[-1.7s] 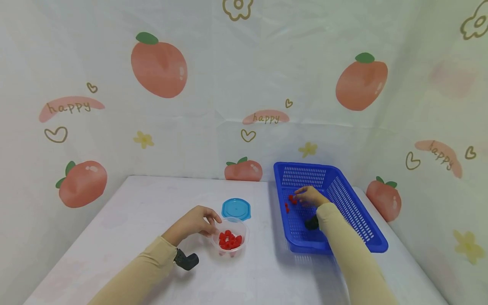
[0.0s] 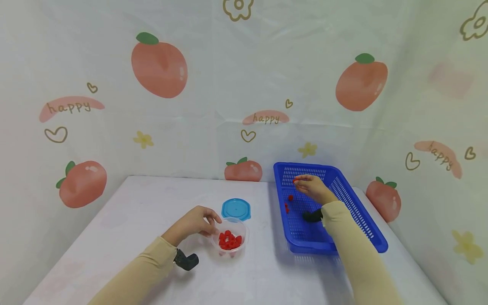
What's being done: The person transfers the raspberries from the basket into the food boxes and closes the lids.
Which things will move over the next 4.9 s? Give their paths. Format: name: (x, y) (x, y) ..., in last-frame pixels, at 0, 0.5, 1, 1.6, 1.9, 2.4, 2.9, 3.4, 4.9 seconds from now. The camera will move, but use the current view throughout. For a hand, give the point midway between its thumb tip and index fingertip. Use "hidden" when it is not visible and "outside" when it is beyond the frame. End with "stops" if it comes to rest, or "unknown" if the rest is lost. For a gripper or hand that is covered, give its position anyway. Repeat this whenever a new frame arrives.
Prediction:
red raspberry: (296, 181) (293, 168) (285, 169) (260, 196) (249, 211) (239, 232) (238, 236) (238, 236) hidden
right hand: (294, 182) (292, 167) (285, 170) (257, 198) (245, 214) (235, 234) (234, 238) (234, 238) (245, 207)

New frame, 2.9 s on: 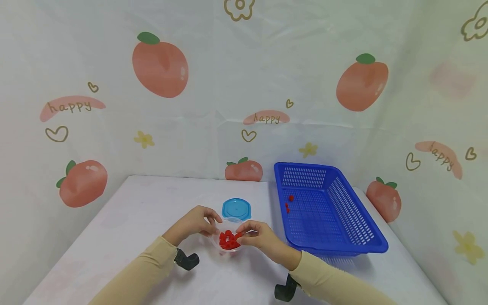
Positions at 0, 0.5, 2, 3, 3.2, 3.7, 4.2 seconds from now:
right hand: (235, 238) (234, 238) (246, 207) (297, 176) (294, 184) (291, 195) (289, 202)

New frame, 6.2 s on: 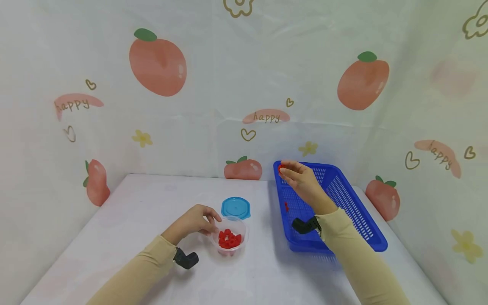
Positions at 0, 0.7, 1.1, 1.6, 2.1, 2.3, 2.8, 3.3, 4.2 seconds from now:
red raspberry: (281, 167) (260, 192) (247, 209) (240, 225) (240, 227) (240, 228) hidden hidden hidden
right hand: (280, 167) (257, 194) (243, 212) (236, 227) (235, 230) (235, 230) (236, 230) (235, 231) (291, 159)

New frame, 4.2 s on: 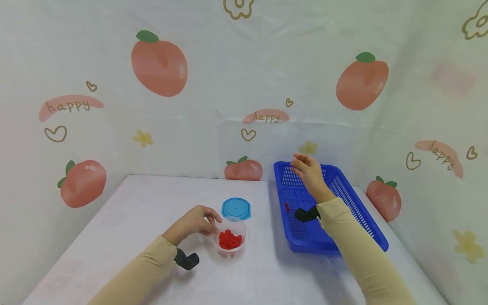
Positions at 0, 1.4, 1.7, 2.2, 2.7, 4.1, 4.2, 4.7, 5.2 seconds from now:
red raspberry: (287, 205) (287, 205) (287, 205) (287, 204) (287, 195) (271, 181) (269, 184) (251, 205) (242, 228)
right hand: (290, 159) (285, 206) (285, 207) (283, 207) (285, 197) (269, 182) (266, 186) (247, 207) (238, 230)

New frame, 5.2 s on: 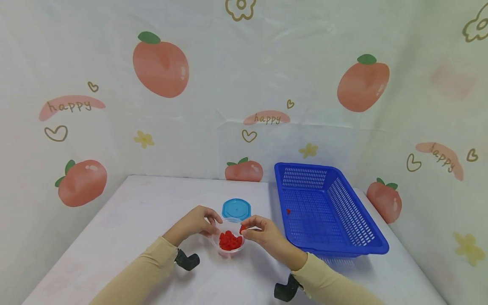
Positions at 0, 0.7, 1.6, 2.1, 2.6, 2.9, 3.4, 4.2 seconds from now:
right hand: (239, 231) (238, 232) (239, 230) (263, 184) (294, 161) (293, 177) (288, 202) (286, 214)

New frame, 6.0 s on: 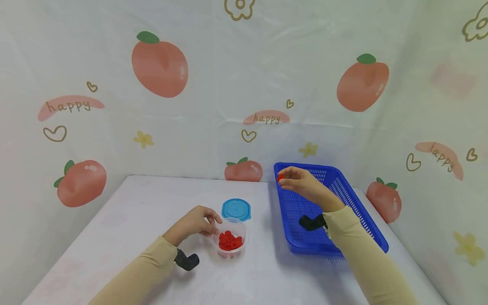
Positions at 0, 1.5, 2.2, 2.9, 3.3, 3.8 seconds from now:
red raspberry: (281, 178) (241, 223) (241, 225) (237, 227) (236, 234) (236, 234)
right hand: (278, 181) (235, 225) stops

